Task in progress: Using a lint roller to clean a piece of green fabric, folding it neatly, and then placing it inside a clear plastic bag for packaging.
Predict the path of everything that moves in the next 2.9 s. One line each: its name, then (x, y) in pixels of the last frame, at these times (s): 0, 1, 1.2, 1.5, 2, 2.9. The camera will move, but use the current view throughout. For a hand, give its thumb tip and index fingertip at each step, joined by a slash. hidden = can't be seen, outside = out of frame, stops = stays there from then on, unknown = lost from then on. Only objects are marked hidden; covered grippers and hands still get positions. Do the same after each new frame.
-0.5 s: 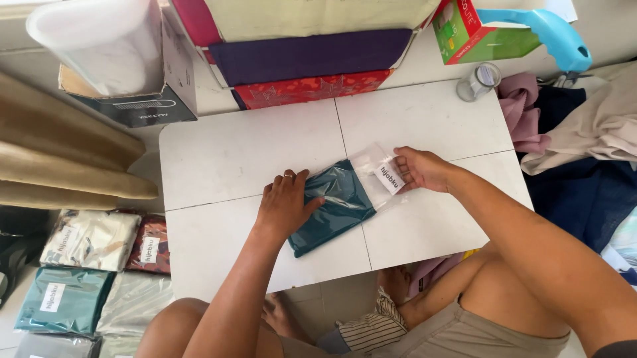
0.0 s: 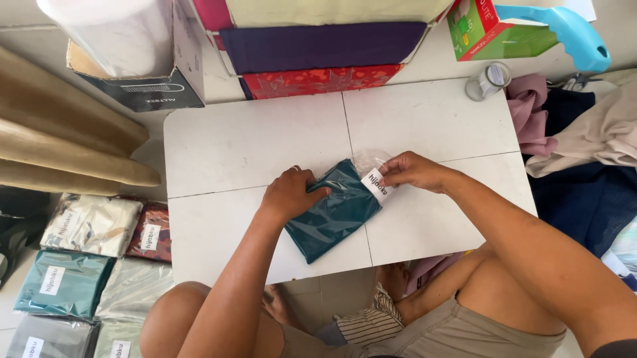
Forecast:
clear plastic bag with folded green fabric: (336, 207) (337, 193) (342, 203) (350, 209) (347, 214) (347, 207)
white hijabku label card: (377, 185) (358, 183) (360, 194) (371, 199) (364, 215) (351, 214)
left hand: (327, 190)/(311, 187) (338, 193)/(325, 182) (344, 203)/(333, 187) (352, 217)/(336, 196) (359, 226)/(338, 190) (333, 224)/(331, 213)
right hand: (383, 185)/(378, 180) (370, 187)/(368, 173) (374, 192)/(368, 184) (383, 196)/(375, 189) (381, 213)/(381, 210) (417, 186)/(411, 167)

